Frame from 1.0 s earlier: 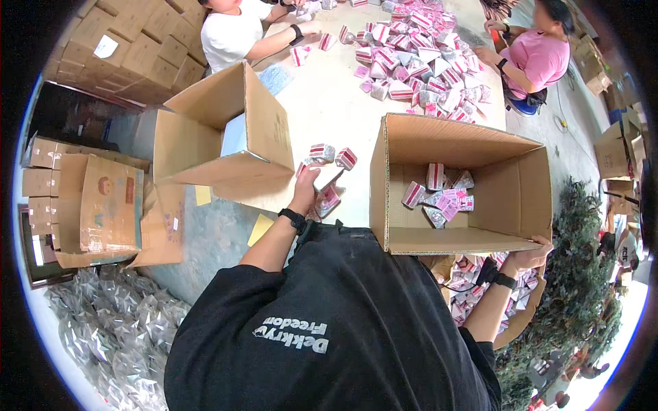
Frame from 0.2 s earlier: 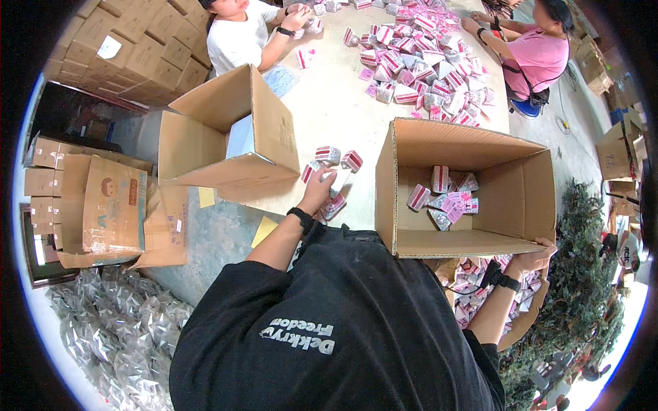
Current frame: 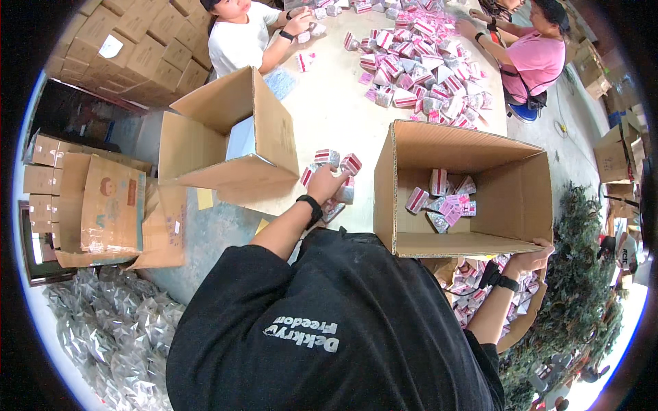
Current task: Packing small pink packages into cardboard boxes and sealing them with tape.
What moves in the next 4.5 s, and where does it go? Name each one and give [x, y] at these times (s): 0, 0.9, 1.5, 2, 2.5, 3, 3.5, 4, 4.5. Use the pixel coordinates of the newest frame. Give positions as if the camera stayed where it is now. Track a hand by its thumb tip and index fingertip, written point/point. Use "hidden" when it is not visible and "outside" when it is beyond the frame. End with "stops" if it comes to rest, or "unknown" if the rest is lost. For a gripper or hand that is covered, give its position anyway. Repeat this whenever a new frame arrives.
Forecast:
open brown cardboard box: [466, 191] [465, 189] [466, 190] [466, 189] [465, 190] [458, 190] [479, 200] [468, 194] [467, 188]
bunch of small pink packages: [334, 182] [336, 186] [335, 185] [336, 185] [336, 186] [324, 139] [476, 161] [439, 183] [434, 180]
left hand: [348, 173]/[337, 171] [344, 169]/[337, 167] [343, 166]/[338, 156] [338, 172]/[334, 153] [325, 184]/[320, 181] [292, 112]/[295, 103] [461, 121]/[464, 106] [430, 194]/[432, 180] [422, 187]/[425, 175]
right hand: [552, 249]/[535, 241] [557, 243]/[537, 235] [557, 243]/[539, 234] [557, 242]/[538, 233] [552, 242]/[536, 234] [548, 243]/[532, 233] [536, 241]/[538, 253] [521, 242]/[537, 247] [543, 248]/[528, 240]

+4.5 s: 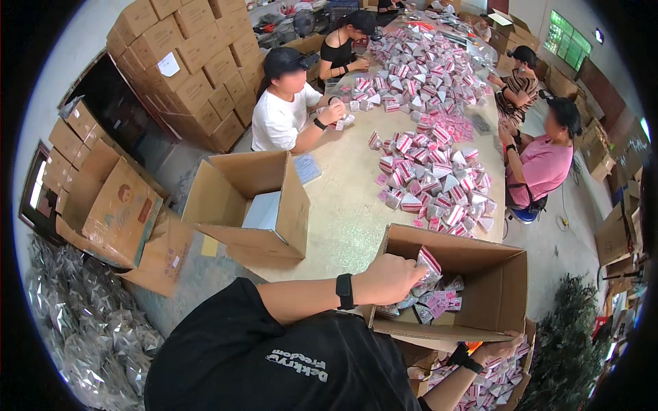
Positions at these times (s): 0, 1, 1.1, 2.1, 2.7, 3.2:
open brown cardboard box: [453, 288] [449, 282] [450, 283] [372, 281] [383, 291] [377, 339]
bunch of small pink packages: [419, 279] [413, 292] [414, 293] hidden hidden hidden
left hand: [408, 284]/[413, 275] [409, 282]/[405, 279] [410, 283]/[405, 280] [276, 249]/[272, 252] [272, 261]/[281, 245] [288, 310]/[307, 306]
right hand: [520, 340]/[507, 334] [519, 337]/[505, 329] [519, 337]/[505, 330] [411, 347]/[422, 341] [444, 330]/[436, 349] outside

